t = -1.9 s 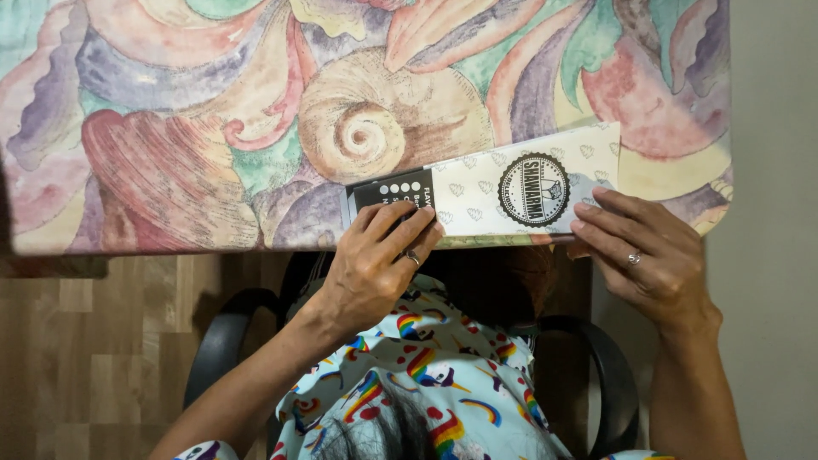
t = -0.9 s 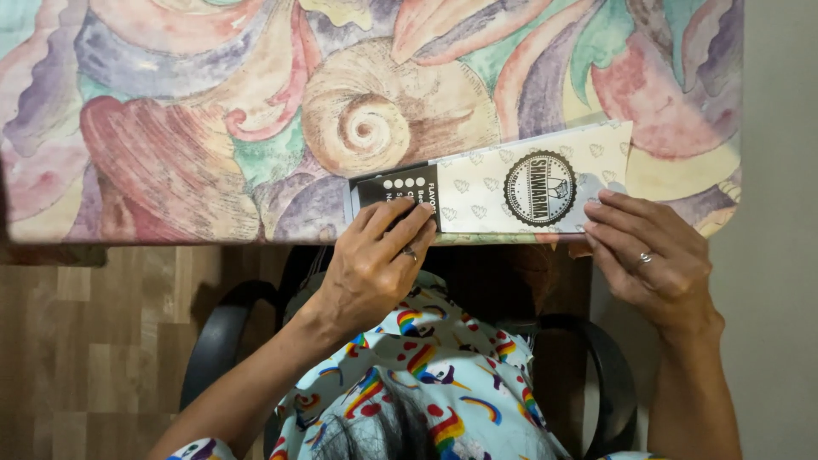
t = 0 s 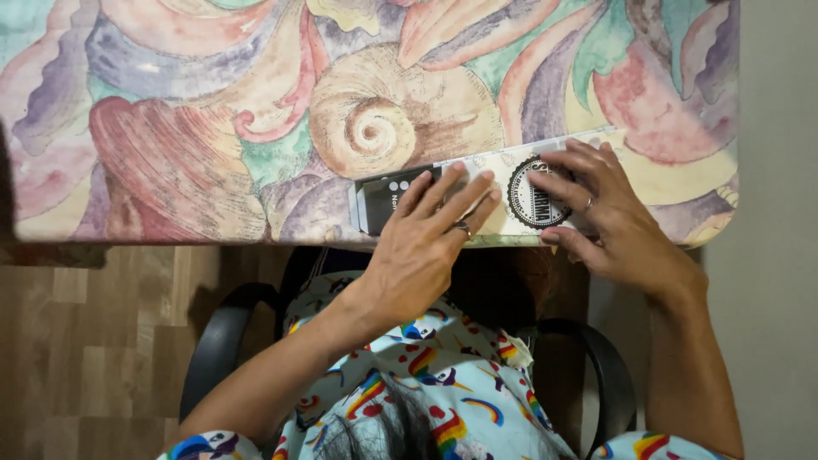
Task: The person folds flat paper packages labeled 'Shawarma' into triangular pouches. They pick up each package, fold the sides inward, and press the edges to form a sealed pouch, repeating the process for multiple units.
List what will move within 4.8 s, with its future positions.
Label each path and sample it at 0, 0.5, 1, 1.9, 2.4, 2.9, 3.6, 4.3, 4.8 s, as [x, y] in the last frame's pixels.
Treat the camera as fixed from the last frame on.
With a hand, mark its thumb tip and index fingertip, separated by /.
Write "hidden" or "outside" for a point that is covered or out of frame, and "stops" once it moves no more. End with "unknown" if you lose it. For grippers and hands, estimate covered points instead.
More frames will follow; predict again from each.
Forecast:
flat pile of folded Shawarma pouches: [501, 192] [487, 202] stops
left hand: [452, 239]/[500, 194] [523, 239]/[523, 168] [444, 215]/[387, 150] [412, 229]/[359, 145] unknown
right hand: [546, 233]/[532, 178] [548, 234]/[567, 137] [546, 230]/[577, 128] [549, 205]/[595, 130] [555, 226]/[598, 143] [547, 235]/[586, 146] outside outside [505, 78]/[534, 50]

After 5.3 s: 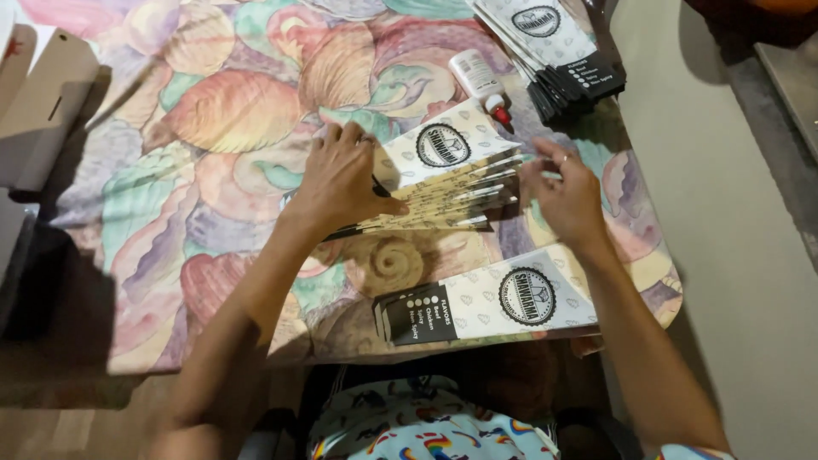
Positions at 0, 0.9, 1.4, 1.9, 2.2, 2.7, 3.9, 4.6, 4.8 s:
thick stack of Shawarma pouches: [415, 176] [402, 186] stops
small bunch of nested Shawarma pouches: hidden [472, 250] [465, 311] [271, 320] [241, 319] [437, 331] [345, 366] [400, 339] [426, 347]
single Shawarma paper pouch: hidden hidden hidden [515, 271] [499, 296] hidden hidden hidden hidden
single Shawarma paper pouch: hidden hidden hidden hidden hidden hidden [479, 333] [508, 297] [508, 297]
left hand: [402, 215]/[369, 148] [411, 313]/[420, 234] [391, 366]/[403, 288] [194, 430]/[185, 350] [171, 435]/[156, 351] [361, 397]/[364, 328] [257, 446]/[259, 367] [319, 411]/[320, 346] [348, 410]/[355, 334]
right hand: [523, 168]/[531, 142] [554, 233]/[561, 214] [564, 286]/[566, 266] [610, 278]/[601, 261] [599, 276]/[587, 280] [537, 301]/[540, 281] [560, 291]/[555, 279] [570, 277]/[566, 276] [519, 309]/[523, 299]

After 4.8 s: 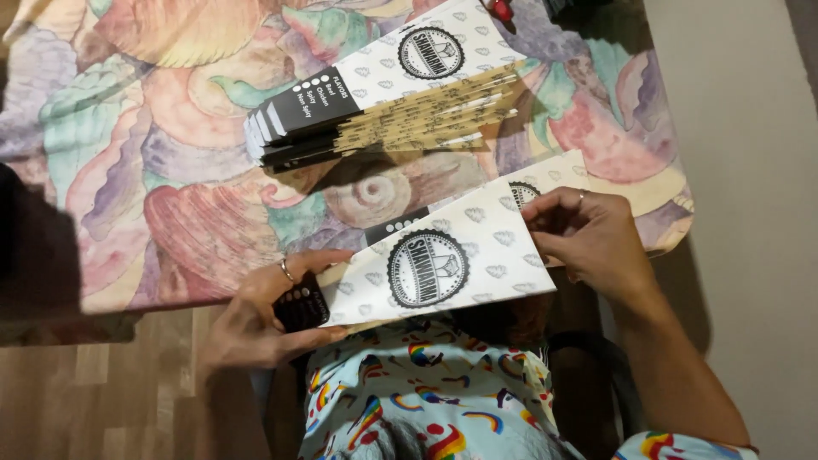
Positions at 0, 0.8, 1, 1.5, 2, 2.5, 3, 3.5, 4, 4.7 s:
small bunch of nested Shawarma pouches: [422, 271] [389, 277] [292, 281] [256, 277] [273, 245] [310, 238] [432, 254] [412, 264] [283, 278] [408, 284]
single Shawarma paper pouch: hidden [513, 231] [492, 218] hidden hidden hidden hidden hidden hidden hidden
single Shawarma paper pouch: hidden hidden hidden [493, 193] [483, 235] [484, 220] [484, 220] hidden hidden hidden
single Shawarma paper pouch: hidden hidden hidden hidden hidden hidden hidden [549, 224] [474, 199] [474, 199]
left hand: [341, 335]/[345, 259] [299, 351]/[298, 276] [228, 379]/[211, 302] [202, 375]/[184, 299] [211, 344]/[185, 266] [253, 332]/[220, 261] [352, 319]/[350, 244] [328, 334]/[329, 262] [226, 374]/[201, 295] [313, 350]/[319, 284]
right hand: [521, 229]/[526, 218] [557, 214]/[565, 202] [581, 194]/[581, 195] [621, 213]/[607, 212] [558, 237]/[552, 203] [451, 241]/[443, 184] [524, 216]/[530, 200] [563, 217]/[559, 206] [618, 181]/[621, 168] [546, 238]/[557, 230]

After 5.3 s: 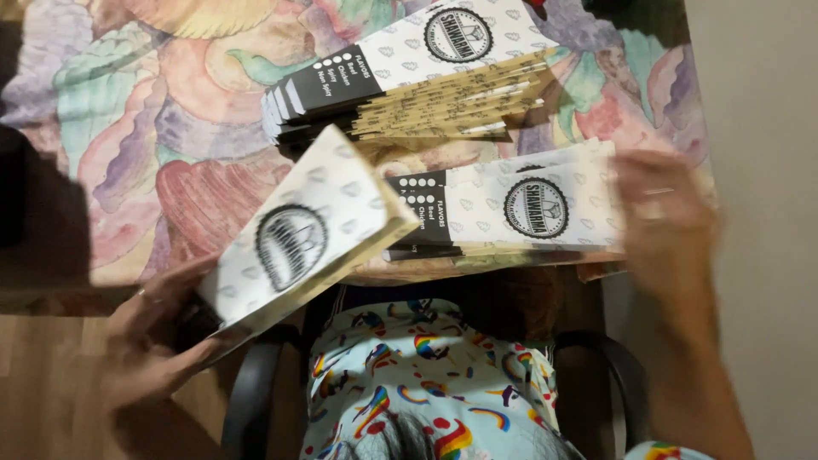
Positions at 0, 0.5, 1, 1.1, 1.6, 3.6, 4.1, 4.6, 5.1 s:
small bunch of nested Shawarma pouches: [297, 249] [337, 241] [422, 260] [427, 263] [408, 267] [287, 251] [295, 244] [489, 100] [499, 113]
left hand: [233, 340]/[209, 265] [272, 324]/[252, 250] [338, 323]/[341, 255] [345, 328]/[351, 255] [314, 338]/[292, 272] [226, 341]/[200, 269] [232, 334]/[208, 263] [455, 153]/[459, 137] [466, 166]/[464, 144]
right hand: [602, 215]/[617, 164] [460, 234]/[457, 173] [514, 227]/[520, 216] [516, 235]/[523, 225] [584, 214]/[584, 192] [509, 184]/[501, 144] [468, 225]/[462, 170] [467, 222]/[472, 188] [561, 199]/[594, 135]

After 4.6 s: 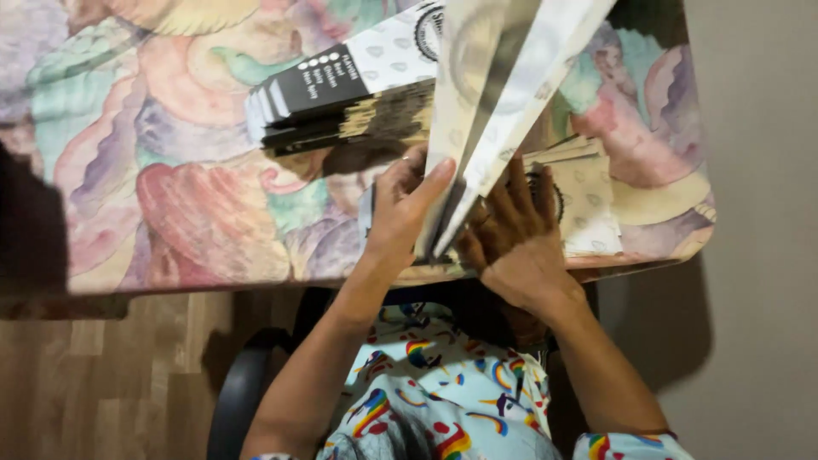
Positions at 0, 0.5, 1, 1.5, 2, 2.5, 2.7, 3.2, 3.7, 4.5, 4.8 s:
small bunch of nested Shawarma pouches: [483, 109] [493, 123] [509, 241] [474, 258] [456, 270] [414, 276] [329, 269] [323, 275] [418, 284] [163, 258] [375, 265]
single Shawarma paper pouch: hidden hidden hidden hidden hidden [548, 267] [523, 250] [471, 239] [471, 239] hidden hidden
single Shawarma paper pouch: hidden hidden hidden hidden hidden hidden hidden hidden [554, 262] [509, 200] hidden
left hand: [447, 163]/[452, 146] [459, 178]/[457, 153] [417, 297]/[423, 229] [388, 317]/[390, 232] [371, 327]/[370, 248] [333, 332]/[329, 264] [249, 346]/[234, 283] [243, 358]/[214, 285] [336, 344]/[334, 270] [104, 387]/[66, 336] [241, 357]/[229, 283]
right hand: [461, 232]/[466, 197] [557, 208]/[591, 143] [632, 201]/[643, 153] [598, 218]/[600, 203] [557, 231]/[572, 216] [594, 215]/[606, 192] [643, 177]/[653, 164] [639, 170]/[632, 161] [549, 239]/[551, 232] [624, 185]/[629, 167] [587, 207]/[587, 174]

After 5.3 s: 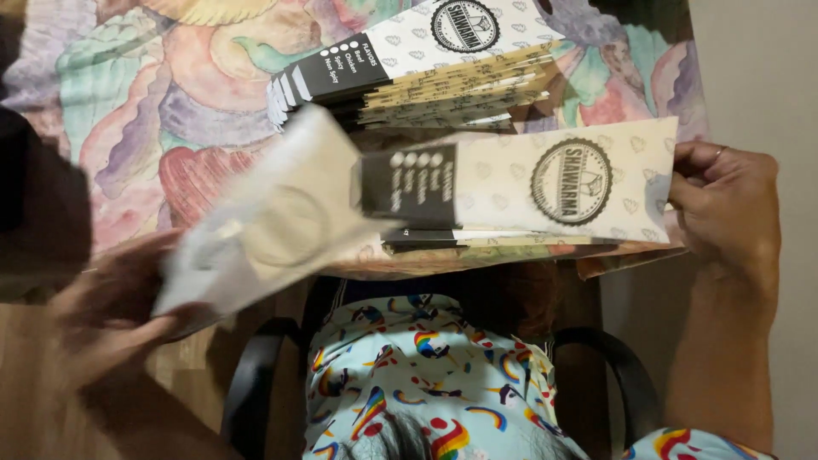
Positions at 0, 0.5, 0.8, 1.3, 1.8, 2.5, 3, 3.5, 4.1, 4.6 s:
small bunch of nested Shawarma pouches: [271, 230] [461, 182] [506, 199] [499, 196] [499, 194] [497, 190] [497, 191] [499, 191] [498, 189] [499, 184]
left hand: [205, 315]/[168, 240] [368, 264]/[369, 153] [481, 265]/[476, 155] [453, 245]/[485, 134] [464, 257]/[483, 150] [468, 227]/[463, 187] [474, 237]/[473, 188] [472, 233]/[466, 197] [468, 225]/[476, 178] [449, 237]/[486, 205]
right hand: [655, 174]/[649, 156] [637, 168]/[633, 152] [666, 155]/[662, 139] [559, 253]/[531, 146] [558, 244]/[537, 141] [502, 250]/[502, 236] [490, 261]/[498, 236] [506, 258]/[503, 242] [500, 256]/[504, 227] [505, 256]/[507, 234]

